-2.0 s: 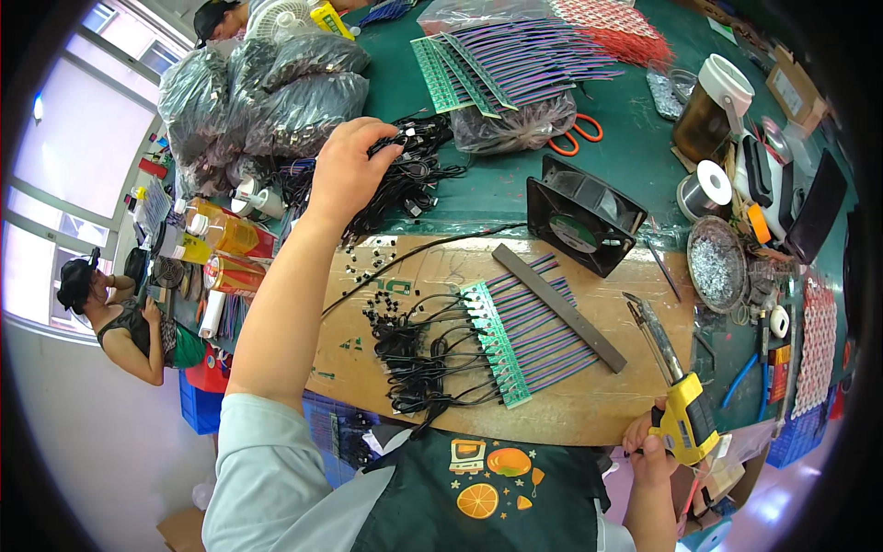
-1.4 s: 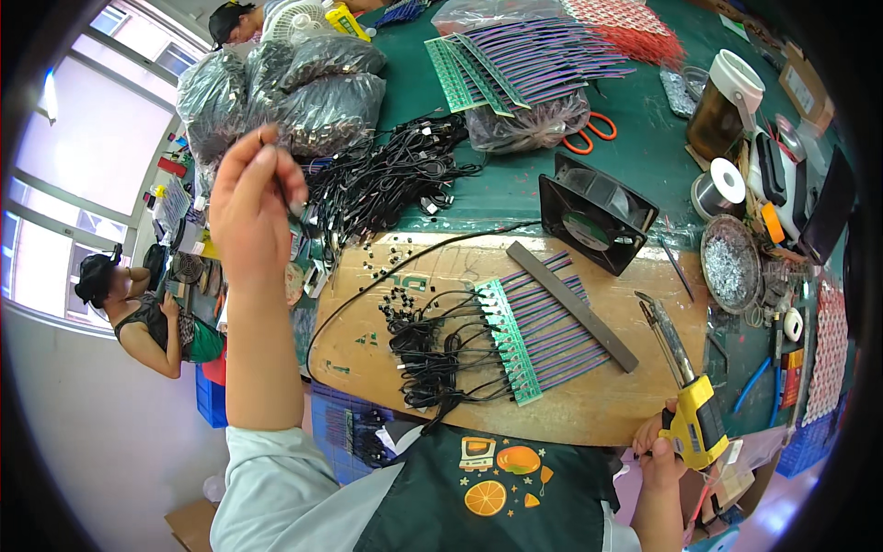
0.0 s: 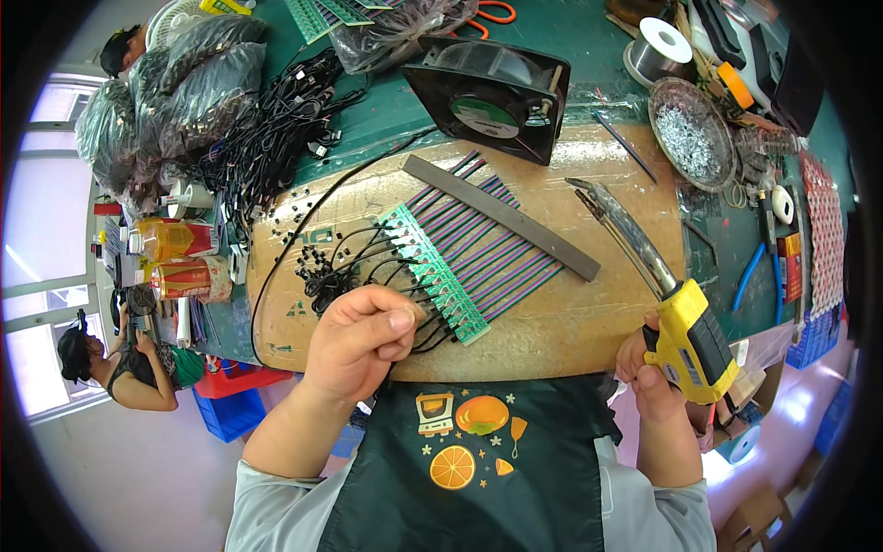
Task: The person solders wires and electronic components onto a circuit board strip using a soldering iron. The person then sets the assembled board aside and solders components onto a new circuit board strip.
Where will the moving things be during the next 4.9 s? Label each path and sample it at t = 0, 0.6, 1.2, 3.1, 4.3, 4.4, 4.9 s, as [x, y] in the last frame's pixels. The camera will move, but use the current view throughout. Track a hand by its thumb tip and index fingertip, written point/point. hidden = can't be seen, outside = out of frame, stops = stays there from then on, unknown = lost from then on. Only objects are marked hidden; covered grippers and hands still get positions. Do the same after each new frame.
yellow soldering gun: [684, 328] [683, 336] [600, 398] [610, 399] [607, 402] stops
black USB cable: [385, 373] [412, 313] hidden hidden hidden hidden hidden
left hand: [398, 316]/[406, 312] [437, 325]/[424, 269] [446, 344]/[461, 331] [446, 345]/[464, 328] [444, 353]/[468, 334] stops
right hand: [634, 375]/[641, 306] [632, 379]/[641, 309] [575, 442]/[590, 420] [585, 439]/[583, 415] [580, 438]/[588, 435] [579, 437]/[592, 437] [578, 437]/[582, 423]

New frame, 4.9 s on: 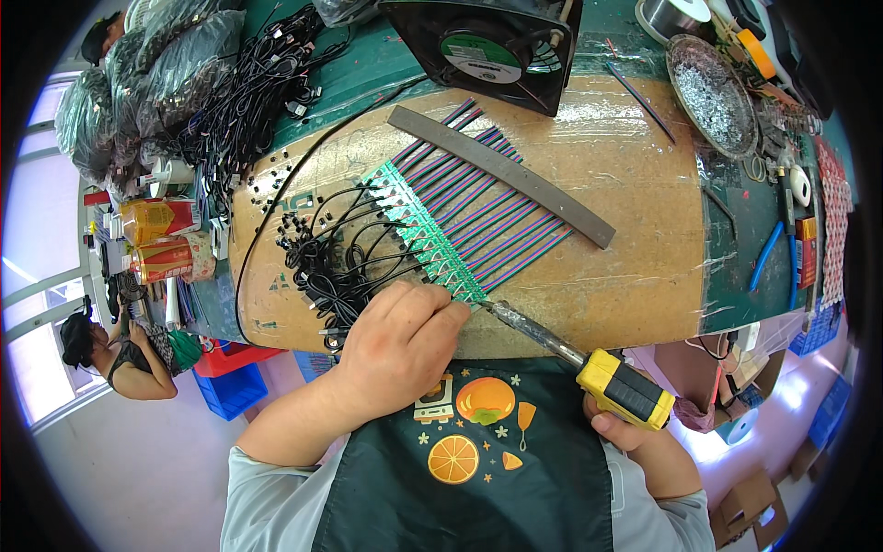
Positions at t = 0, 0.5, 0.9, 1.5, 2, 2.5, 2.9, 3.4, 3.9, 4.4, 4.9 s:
yellow soldering gun: [611, 381] [610, 378] [614, 379] [612, 379] [607, 377] [681, 367] [783, 242] [706, 343] [616, 374] stops
right hand: [584, 419]/[588, 403] [582, 419]/[585, 398] [588, 417]/[597, 411] [585, 418]/[590, 407] [581, 421]/[581, 390] [635, 401]/[639, 391] [750, 264]/[768, 236] [659, 418]/[648, 322] [582, 419]/[592, 413] [582, 421]/[581, 384] [582, 418]/[582, 386]

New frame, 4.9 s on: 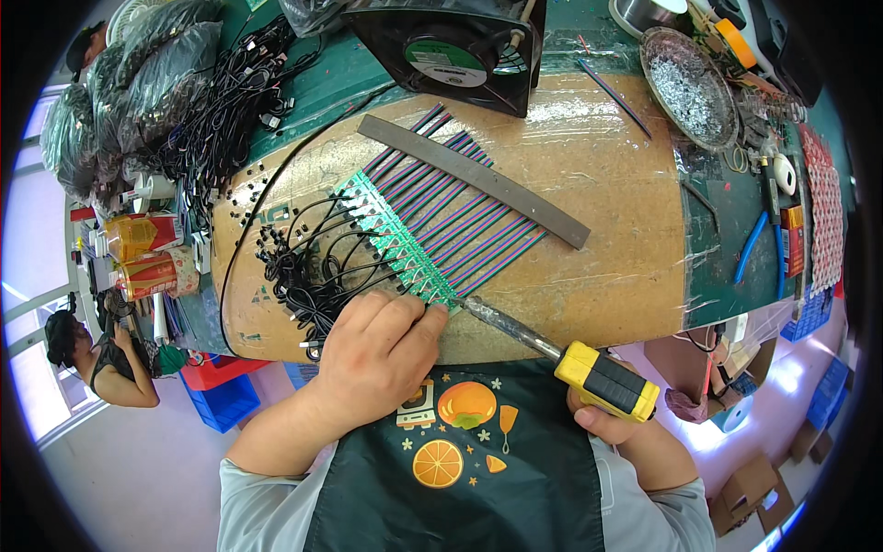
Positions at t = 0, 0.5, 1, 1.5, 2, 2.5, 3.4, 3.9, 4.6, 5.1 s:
yellow soldering gun: [593, 374] [591, 370] [590, 370] [586, 370] [620, 368] [780, 218] [737, 150] stops
green circuit board strip with ribbon wires: [402, 243] [402, 243] [402, 243] [402, 243] [402, 243] [402, 243] [402, 243] [420, 236] [414, 238] [409, 245]
flat dark metal bar: [477, 177] [477, 177] [477, 177] [477, 177] [477, 177] [477, 177] [477, 177] [477, 177] [493, 149] [482, 130]
black USB cable: hidden hidden hidden hidden hidden hidden [360, 335] [372, 327] [364, 339] [330, 371]
left hand: [417, 336]/[442, 309] [418, 335]/[443, 308] [420, 335]/[443, 308] [420, 333]/[441, 309] [423, 331]/[445, 305] [420, 331]/[440, 310] [361, 239]/[354, 207] [364, 192]/[351, 160] [343, 211]/[346, 174] [315, 231]/[330, 205]
right hand: [568, 418]/[566, 385] [567, 413]/[565, 380] [565, 413]/[564, 383] [564, 415]/[562, 382] [585, 409]/[592, 403] [754, 249]/[744, 216] [744, 208]/[743, 194] [596, 246]/[615, 202] [539, 204]/[559, 183] [554, 207]/[577, 182]

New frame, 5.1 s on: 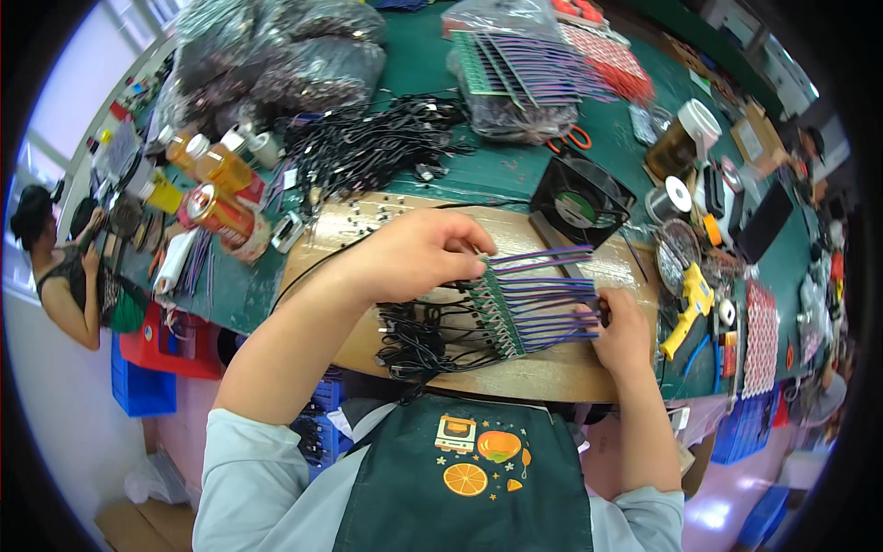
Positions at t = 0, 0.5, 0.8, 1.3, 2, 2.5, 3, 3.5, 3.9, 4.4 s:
green circuit board strip with ribbon wires: [494, 306] [400, 280] [150, 373] [268, 419] [277, 418] hidden hidden hidden hidden hidden
green circuit board strip with ribbon wires: [508, 69] [508, 69] [508, 69] [508, 69] [508, 69] [508, 69] [522, 81] [520, 68] [475, 220] [449, 323]
flat dark metal bar: [557, 251] [566, 252] [570, 252] [583, 251] [568, 266] [566, 271] [565, 272] [562, 271] [587, 298] [560, 252]
left hand: [478, 265]/[486, 255] [274, 234]/[296, 208] [91, 357]/[93, 327] [240, 436]/[245, 434] [173, 338]/[168, 332] [455, 98]/[453, 80] [516, 98]/[533, 71] [516, 57]/[528, 55] [466, 168]/[479, 165] [458, 302]/[447, 296]
right hand: [582, 310]/[598, 298] [593, 299]/[607, 290] [596, 290]/[607, 280] [607, 288]/[617, 280] [591, 313]/[606, 294] [582, 318]/[598, 301] [578, 319]/[593, 304] [575, 318]/[590, 301] [579, 326]/[597, 304] [572, 318]/[582, 291]

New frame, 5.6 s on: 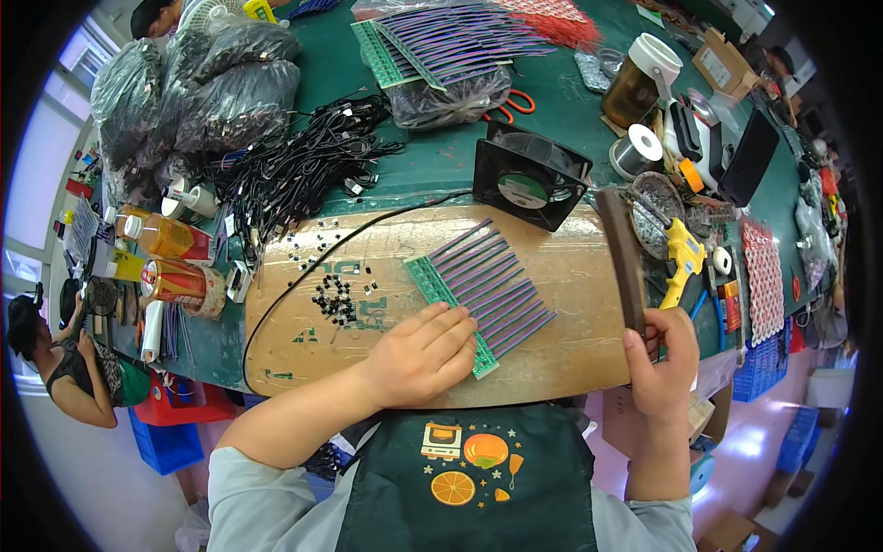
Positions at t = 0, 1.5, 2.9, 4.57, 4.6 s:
yellow soldering gun: [683, 248] [686, 252] [684, 253] [730, 269] [734, 268]
flat dark metal bar: [625, 268] [508, 276] stops
black fan power cord: [345, 237] [314, 260] [286, 229] [379, 211] [379, 210]
pile of small black components: [335, 299] [335, 299] [344, 306] [359, 304] [359, 304]
left hand: [464, 353]/[469, 340] [316, 297]/[311, 291] [348, 267]/[313, 223] [364, 205]/[344, 203] [368, 203]/[347, 202]
right hand: [629, 335]/[644, 318] [685, 308]/[687, 304] [678, 303]/[678, 303] [716, 305]/[719, 290] [720, 307]/[724, 291]

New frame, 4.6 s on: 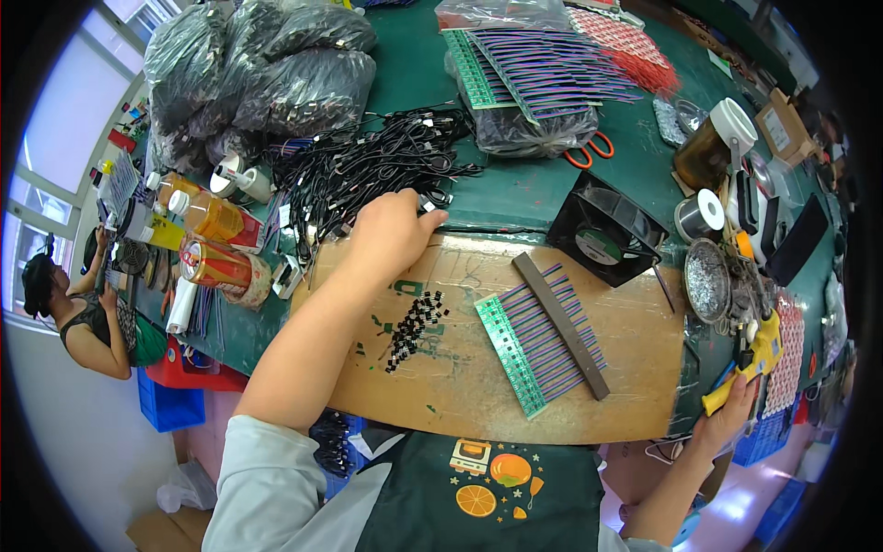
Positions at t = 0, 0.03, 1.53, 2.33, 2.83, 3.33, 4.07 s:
yellow soldering gun: [760, 345] [763, 345] [617, 353] [555, 350] [560, 350] [596, 376] [586, 387]
black fan power cord: [448, 230] [449, 230] [399, 251] stops
left hand: [432, 220]/[410, 213] [436, 219]/[414, 213] [482, 383]/[497, 374] [506, 397]/[507, 385] [513, 403]/[516, 393] [466, 320]/[467, 312] [463, 320]/[466, 312]
right hand: [740, 377]/[745, 362] [742, 380]/[749, 364] [590, 403]/[603, 335] [523, 399]/[532, 372] [528, 400]/[534, 380] [564, 431]/[567, 390] [556, 433]/[559, 397]

